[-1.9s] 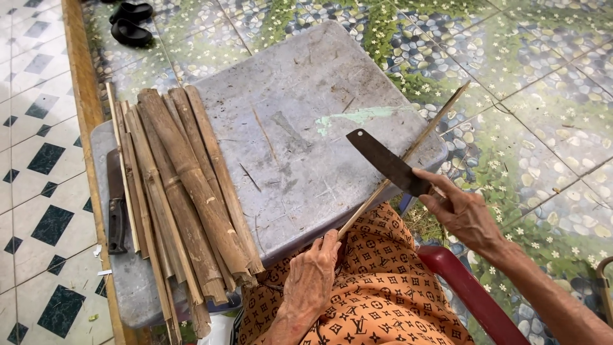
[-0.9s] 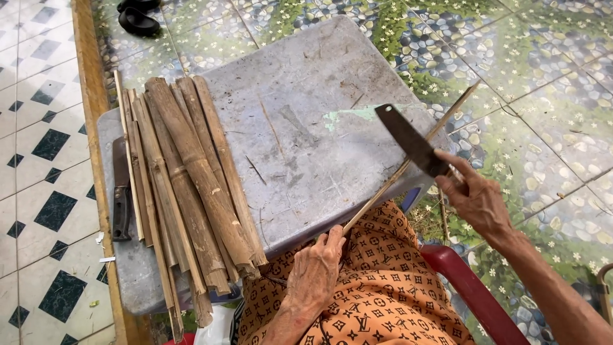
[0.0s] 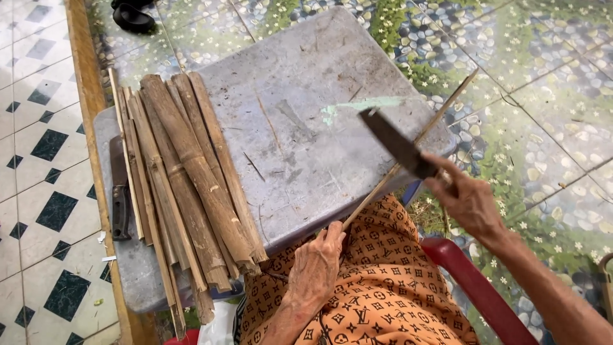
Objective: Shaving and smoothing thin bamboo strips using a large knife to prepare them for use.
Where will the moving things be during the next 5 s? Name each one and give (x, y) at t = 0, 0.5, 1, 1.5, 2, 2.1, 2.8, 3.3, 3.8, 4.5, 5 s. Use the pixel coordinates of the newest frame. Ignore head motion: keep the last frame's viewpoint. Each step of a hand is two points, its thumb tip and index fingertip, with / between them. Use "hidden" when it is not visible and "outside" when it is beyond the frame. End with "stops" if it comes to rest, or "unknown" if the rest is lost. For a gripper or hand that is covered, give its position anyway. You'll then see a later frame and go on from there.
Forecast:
large knife with wooden handle: (410, 156) (387, 183) (387, 180) (387, 181) (390, 185) (393, 185) (433, 159) (430, 167) (427, 162) (453, 132) (433, 163)
thin bamboo strip: (403, 158) (403, 162) (414, 163) (414, 163) (414, 164) (407, 164) (403, 164) (403, 163) (402, 162) (365, 167) (358, 139)
left hand: (341, 237)/(342, 235) (340, 239)/(342, 240) (348, 244)/(342, 223) (348, 243)/(346, 229) (348, 243)/(346, 226) (346, 241)/(344, 228) (340, 239)/(333, 216) (340, 238)/(336, 215) (343, 238)/(338, 215) (328, 235)/(324, 218) (319, 229)/(313, 207)
right hand: (433, 189)/(428, 163) (410, 210)/(410, 177) (405, 193)/(419, 203) (403, 200)/(408, 207) (405, 193)/(416, 214) (410, 193)/(418, 211) (455, 169)/(455, 171) (446, 179)/(444, 187) (445, 172)/(442, 181) (457, 173)/(457, 132) (464, 191)/(452, 164)

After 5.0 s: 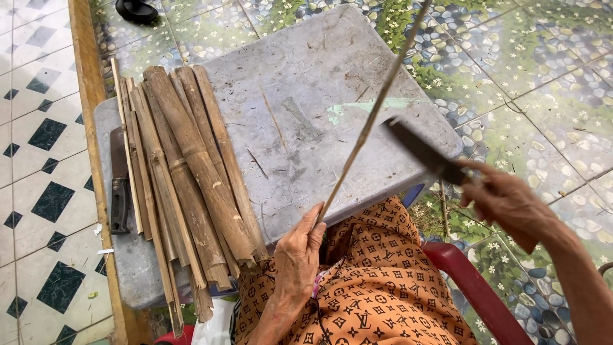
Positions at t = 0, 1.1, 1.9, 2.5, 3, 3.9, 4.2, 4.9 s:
large knife with wooden handle: (439, 163) (432, 165) (413, 182) (411, 176) (432, 162) (426, 165) (425, 165) (438, 151)
thin bamboo strip: (364, 136) (405, 166) stops
left hand: (322, 227)/(316, 204) (340, 237)/(337, 212) (340, 235)/(337, 211) (340, 236)/(336, 211) (338, 236)/(336, 212) (338, 235)/(336, 211) (338, 230)/(335, 224) (337, 232)/(335, 226)
right hand: (469, 192)/(457, 164) (456, 183)/(446, 189) (448, 194)/(440, 203) (446, 195)/(435, 201) (458, 185)/(449, 190) (453, 188)/(444, 194) (449, 185)/(442, 194) (458, 184)/(448, 183)

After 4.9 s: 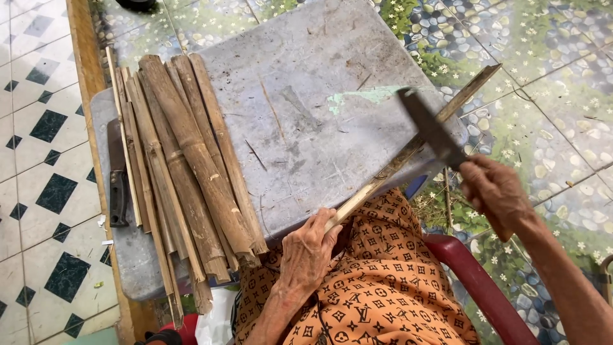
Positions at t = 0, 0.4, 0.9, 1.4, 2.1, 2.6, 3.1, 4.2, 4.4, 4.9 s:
large knife with wooden handle: (443, 144) (434, 152) (464, 143) (450, 162) (436, 170) (422, 163) (367, 206) (387, 170) (400, 153) (415, 154)
thin bamboo strip: (405, 155) (404, 157) (406, 155) (386, 151) (354, 138) (394, 155) (389, 154) (390, 150) (391, 150) (388, 157)
left hand: (338, 226)/(335, 220) (339, 226)/(335, 220) (335, 221)/(335, 203) (315, 219)/(316, 204) (309, 217)/(301, 205) (336, 235)/(338, 212) (328, 236)/(332, 216) (335, 234)/(335, 214) (335, 233)/(334, 213) (330, 237)/(332, 216)
right hand: (463, 177)/(453, 176) (456, 180)/(445, 183) (484, 168)/(477, 169) (474, 186)/(462, 187) (472, 200)/(462, 197) (447, 195)/(442, 175) (397, 245)/(387, 211) (422, 206)/(414, 180) (430, 195)/(421, 170) (449, 188)/(443, 162)

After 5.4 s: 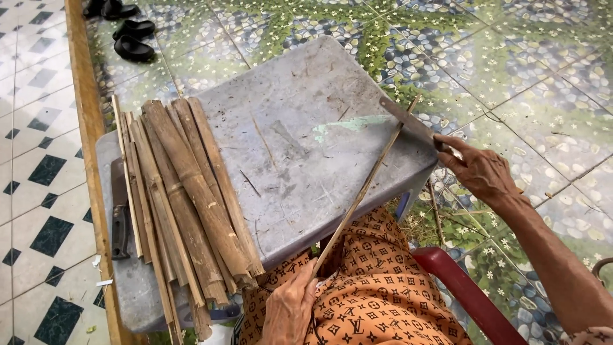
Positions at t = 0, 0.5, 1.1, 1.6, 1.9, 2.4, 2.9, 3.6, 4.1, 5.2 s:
large knife with wooden handle: (422, 131) (432, 127) (403, 163) (431, 115) (441, 109) (369, 209) (374, 200) (368, 186) (349, 206) (350, 203)
left hand: (312, 284)/(310, 257) (314, 276)/(323, 269) (318, 271)/(324, 259) (318, 270)/(325, 266) (313, 278)/(310, 255) (319, 268)/(316, 244) (317, 275)/(312, 257) (326, 265)/(322, 275) (325, 265)/(328, 270) (321, 262)/(328, 269)
right hand: (444, 158)/(439, 139) (451, 155)/(447, 139) (436, 185)/(426, 167) (452, 140)/(451, 125) (460, 136)/(458, 124) (406, 229)/(392, 206) (407, 226)/(397, 199) (398, 213)/(387, 197) (391, 222)/(378, 203) (397, 217)/(383, 203)

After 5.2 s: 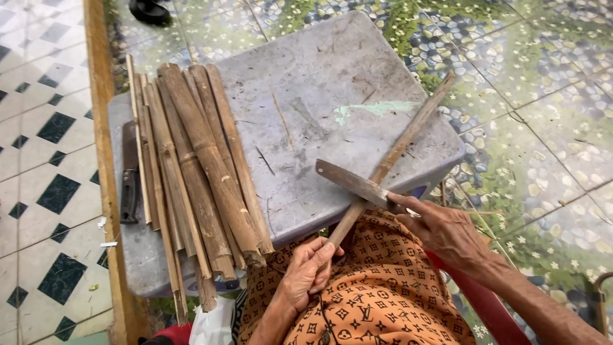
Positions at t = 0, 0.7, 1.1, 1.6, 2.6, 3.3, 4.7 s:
large knife with wooden handle: (370, 192) (452, 151) (476, 139) (428, 156) (415, 165) (414, 169) (432, 154)
left hand: (337, 248)/(343, 256) (333, 253)/(337, 259) (332, 253)/(336, 258) (332, 255)/(332, 261) (333, 253)/(333, 258) (332, 253)/(329, 256) (332, 255)/(328, 262)
right hand: (418, 211)/(405, 195) (469, 184)/(462, 156) (492, 168)/(492, 139) (457, 185)/(447, 160) (441, 197)/(430, 170) (441, 196)/(431, 168) (465, 181)/(453, 157)

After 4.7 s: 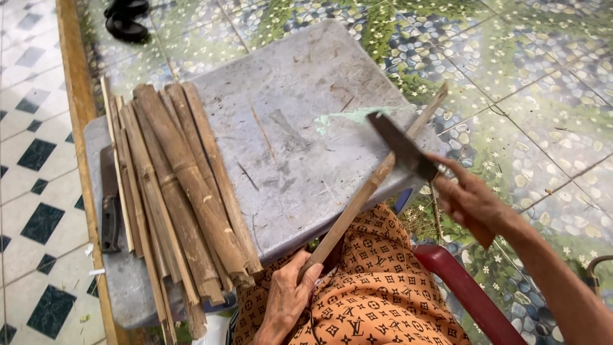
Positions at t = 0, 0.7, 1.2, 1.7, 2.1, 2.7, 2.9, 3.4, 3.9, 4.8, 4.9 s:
large knife with wooden handle: (411, 156) (424, 157) (461, 117) (434, 127) (446, 108) (438, 120) (446, 109) (440, 114) (473, 93) (431, 130) (436, 123)
left hand: (319, 266)/(316, 273) (321, 266)/(310, 245) (316, 262)/(313, 250) (318, 262)/(312, 245) (316, 263)/(308, 245) (318, 263)/(311, 252) (319, 264)/(309, 250) (316, 263)/(307, 247) stops
right hand: (444, 181)/(431, 157) (457, 179)/(444, 151) (490, 136)/(485, 109) (464, 158)/(460, 134) (468, 140)/(465, 120) (463, 151)/(461, 130) (467, 138)/(466, 120) (466, 142)/(464, 121) (485, 120)/(483, 111) (463, 158)/(457, 140) (462, 155)/(459, 135)

